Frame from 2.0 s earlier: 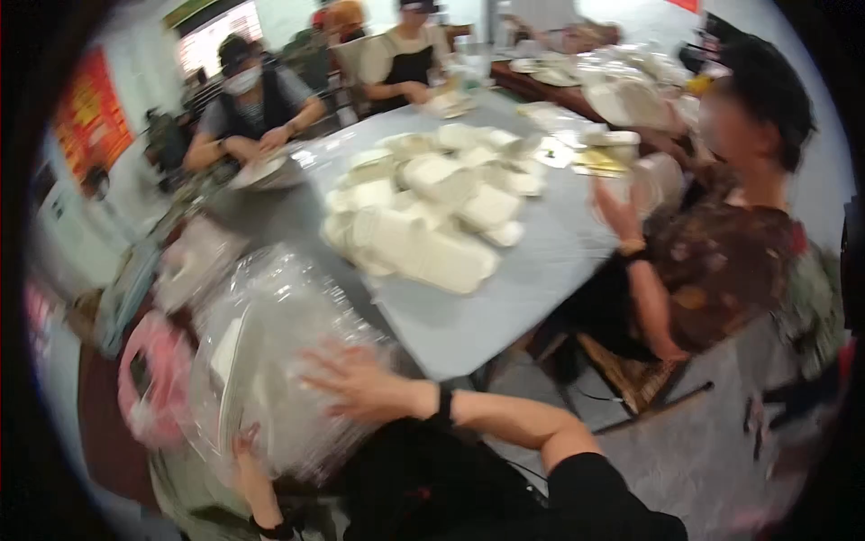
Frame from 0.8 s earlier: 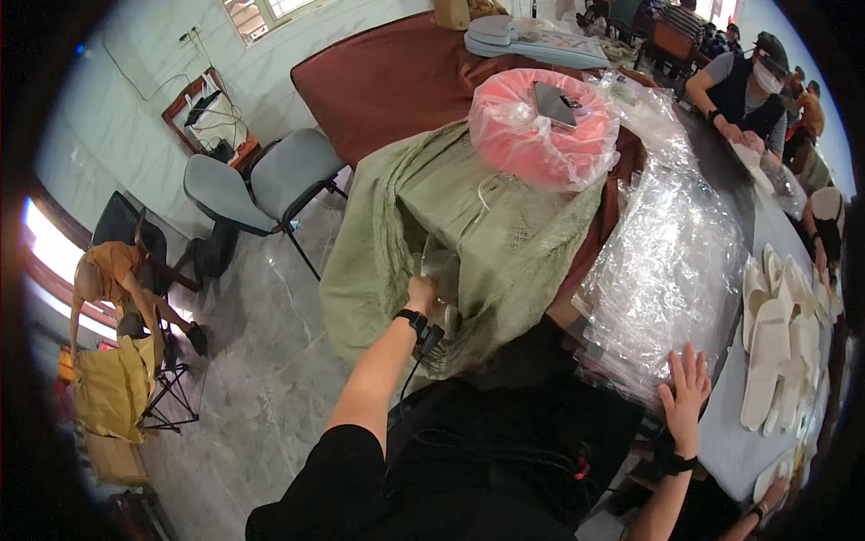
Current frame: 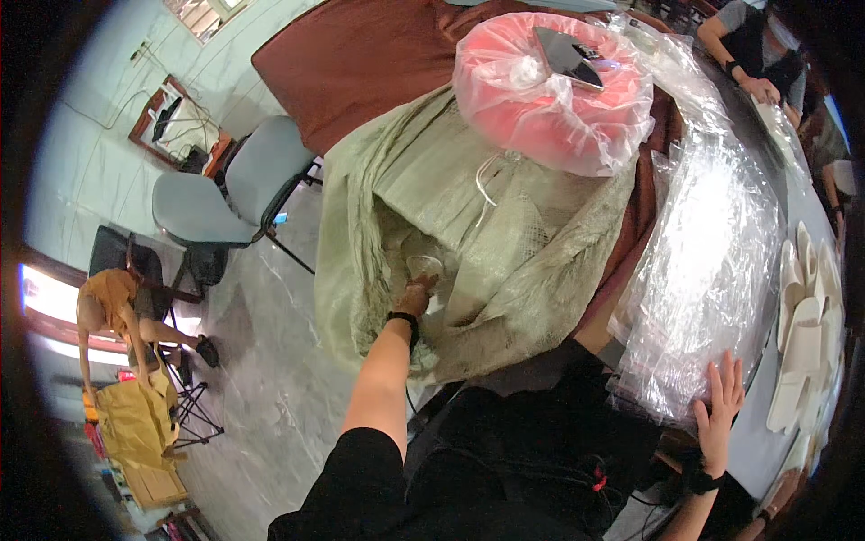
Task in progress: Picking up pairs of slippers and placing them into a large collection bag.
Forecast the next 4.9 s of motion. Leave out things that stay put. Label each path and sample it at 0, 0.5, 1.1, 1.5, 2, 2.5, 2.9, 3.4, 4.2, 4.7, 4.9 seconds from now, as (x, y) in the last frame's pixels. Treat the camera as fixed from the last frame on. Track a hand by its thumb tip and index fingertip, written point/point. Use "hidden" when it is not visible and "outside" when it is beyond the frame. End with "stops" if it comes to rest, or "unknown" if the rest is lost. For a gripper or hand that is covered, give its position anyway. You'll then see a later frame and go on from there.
bagged pair of white slippers: (424, 275) (381, 274) hidden hidden hidden hidden hidden hidden hidden hidden hidden
pair of white slippers: (804, 354) (804, 354) (804, 354) (797, 350) (793, 341) (792, 413) (762, 442) (759, 451) (757, 467) (746, 454) (748, 458)
left hand: (424, 292)/(435, 273) (411, 310)/(395, 273) (515, 346)/(539, 331) (619, 381)/(665, 343) (627, 376)/(661, 338) (640, 381)/(673, 352) (632, 391)/(663, 366) (635, 395)/(662, 373) (642, 373)/(678, 337) (634, 399)/(677, 380) (660, 375)/(676, 366)
right hand: (697, 397)/(714, 365) (684, 396)/(700, 358) (677, 373)/(701, 331) (783, 361)/(786, 354) (785, 340)/(786, 333) (778, 435)/(791, 416) (742, 463)/(756, 446) (737, 475)/(752, 456) (733, 488)/(746, 472) (723, 477)/(739, 460) (726, 480)/(741, 463)

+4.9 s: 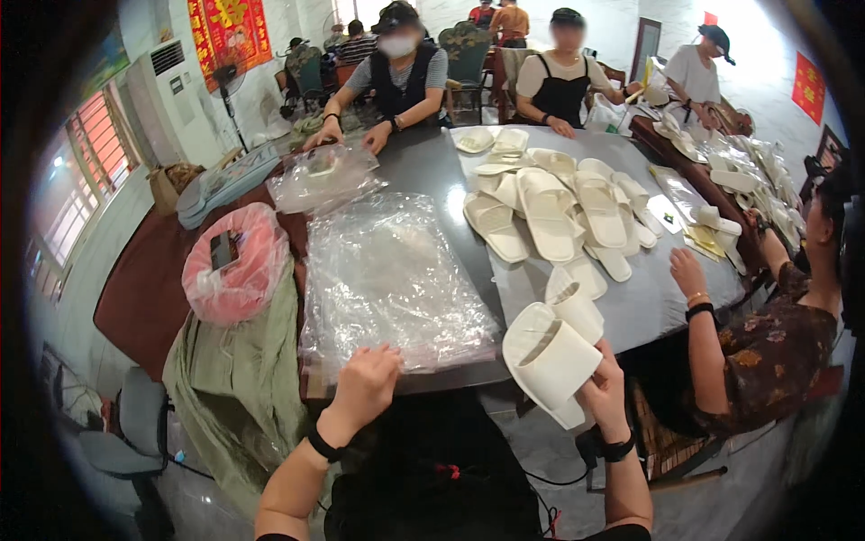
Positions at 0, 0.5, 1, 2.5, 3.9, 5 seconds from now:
pair of white slippers: (558, 346) (552, 337) (469, 320) (506, 392) (415, 282) (411, 300)
clear plastic bag: (392, 284) (387, 281) (392, 271) (394, 289) (393, 289) (396, 306)
left hand: (399, 375)/(401, 361) (351, 331)/(347, 334) (391, 352)/(413, 346) (412, 355)/(409, 340) (433, 392)/(444, 366) (381, 417)/(403, 383)
right hand: (577, 374)/(570, 352) (572, 366)/(565, 343) (496, 342)/(479, 320) (513, 420)/(503, 408) (394, 296)/(401, 287) (610, 327)/(620, 293)

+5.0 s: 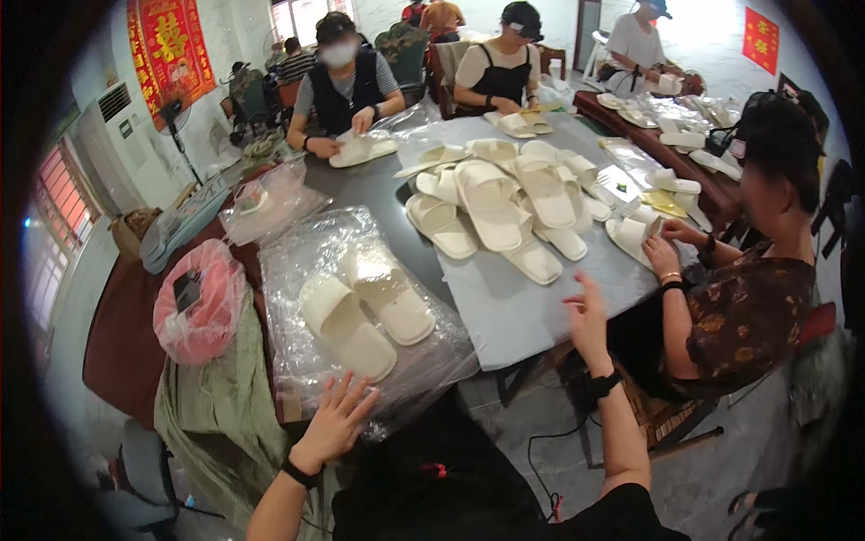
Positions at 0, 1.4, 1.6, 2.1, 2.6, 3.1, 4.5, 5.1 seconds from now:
green woven sack: (223, 426) (223, 426) (223, 426) (223, 426) (223, 426) (240, 427) (233, 435) (217, 448)
pair of white slippers: (368, 311) (340, 315) (316, 306) (223, 457) (218, 476) (247, 475) (286, 436) (283, 456)
clear plastic bag: (358, 318) (339, 306) (316, 297) (203, 452) (208, 472) (242, 463) (285, 433) (281, 448)
left hand: (361, 429)/(373, 393) (370, 391)/(329, 337) (363, 385)/(316, 341) (213, 484)/(198, 462) (220, 499)/(206, 480) (248, 499)/(233, 475) (313, 449)/(310, 438) (315, 475)/(307, 460)
right hand: (572, 307)/(577, 272) (371, 337)/(371, 333) (342, 356)/(342, 348) (409, 366)/(385, 341) (382, 411)/(337, 398) (354, 467)/(359, 465) (350, 521)/(355, 518) (363, 525)/(357, 525)

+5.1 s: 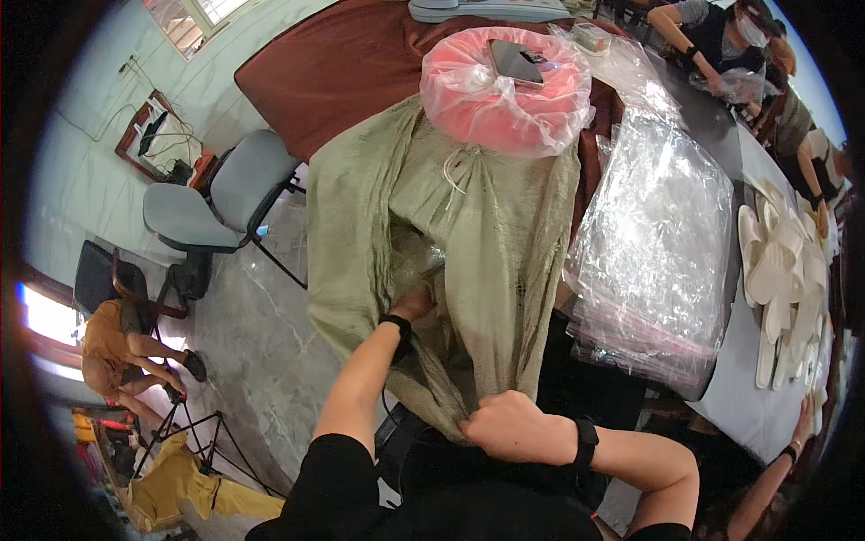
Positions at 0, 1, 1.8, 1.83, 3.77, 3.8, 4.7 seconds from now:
green woven sack: (439, 264) (432, 265) (466, 240) stops
pair of white slippers: (422, 270) (405, 290) hidden hidden hidden hidden hidden
clear plastic bag: (427, 262) (410, 280) hidden hidden hidden hidden hidden
pair of white slippers: hidden hidden (795, 293) (797, 292) (752, 363) (752, 362) (789, 424)
clear plastic bag: (651, 250) (651, 250) (651, 250) (651, 250) (678, 254) stops
left hand: (436, 311)/(441, 292) (332, 286)/(306, 244) (578, 358)/(628, 333) (582, 352)/(631, 326) (596, 339)/(604, 330) (594, 337)/(601, 327) (612, 323)/(662, 297)
right hand: (488, 435)/(478, 428) (472, 415)/(432, 392) (750, 324)/(765, 295) (760, 320)/(773, 294) (736, 365)/(742, 354) (736, 366)/(743, 356) (741, 451)/(753, 428)

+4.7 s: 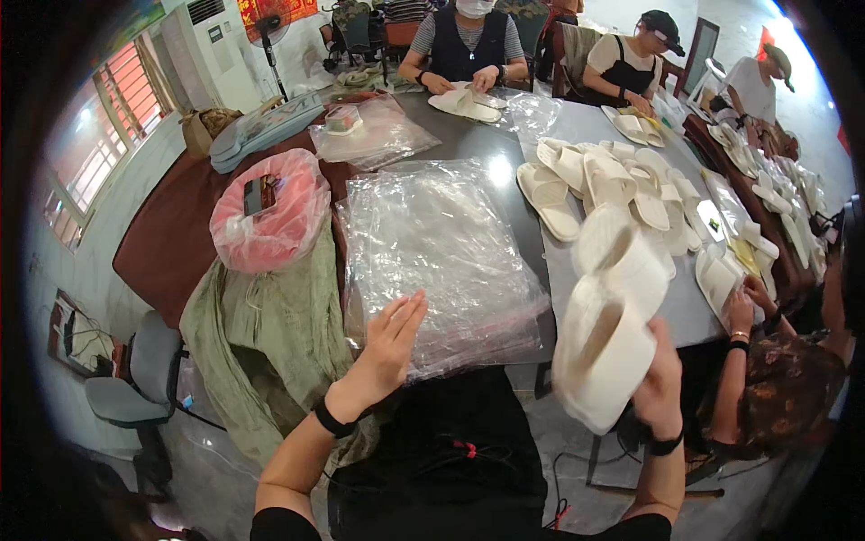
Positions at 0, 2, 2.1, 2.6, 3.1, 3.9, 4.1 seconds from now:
pair of white slippers: (611, 318) (452, 247) (466, 255) (451, 260) stops
clear plastic bag: (439, 257) (430, 268) (445, 268) (447, 273) (440, 279) (436, 265) (437, 261)
left hand: (406, 347)/(424, 303) (436, 378)/(485, 347) (441, 386)/(487, 356) (425, 378)/(451, 359) (386, 369)/(400, 360) (397, 335)/(410, 297) (441, 356)/(453, 320)
right hand: (618, 368)/(610, 341) (440, 260)/(451, 240) (442, 267)/(452, 242) (563, 345)/(557, 332) (550, 384)/(525, 343) (521, 319)/(530, 310) (522, 310)/(532, 311)

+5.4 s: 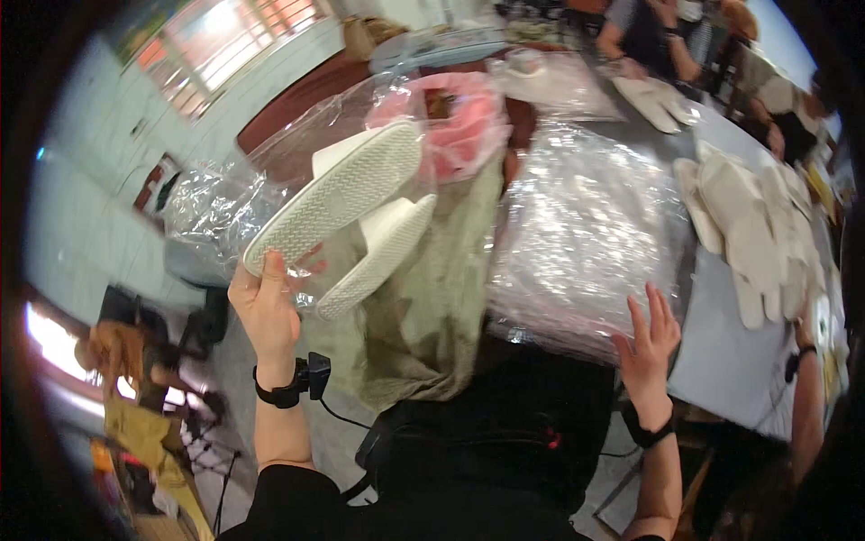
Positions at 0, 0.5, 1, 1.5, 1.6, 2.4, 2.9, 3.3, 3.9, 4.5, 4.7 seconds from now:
green woven sack: (406, 298) (384, 273) (370, 285) (366, 283) (394, 284) (392, 264) stops
pair of white slippers: (351, 214) (367, 334) (362, 315) (386, 314) (393, 315) hidden hidden hidden hidden hidden hidden
clear plastic bag: (318, 196) (362, 318) (361, 302) (384, 302) (390, 304) hidden hidden hidden hidden hidden hidden
pair of white slippers: hidden hidden hidden hidden hidden (740, 214) (740, 214) (740, 214) (732, 211) (720, 283) (713, 286)
left hand: (276, 250)/(284, 234) (343, 321)/(346, 312) (344, 290)/(338, 285) (379, 332)/(381, 332) (366, 327)/(368, 327) (392, 300)/(389, 296) (524, 331)/(551, 296) (547, 324)/(560, 293) (544, 306)/(553, 296) (552, 302)/(565, 291) (550, 296)/(561, 286)
right hand: (614, 337)/(629, 297) (468, 368)/(457, 357) (467, 388)/(469, 390) (465, 396)/(470, 397) (475, 397)/(476, 397) (485, 374)/(460, 334) (592, 327)/(595, 282) (741, 231)/(739, 217) (728, 223)/(722, 203) (711, 295)/(724, 271) (706, 295)/(714, 276)

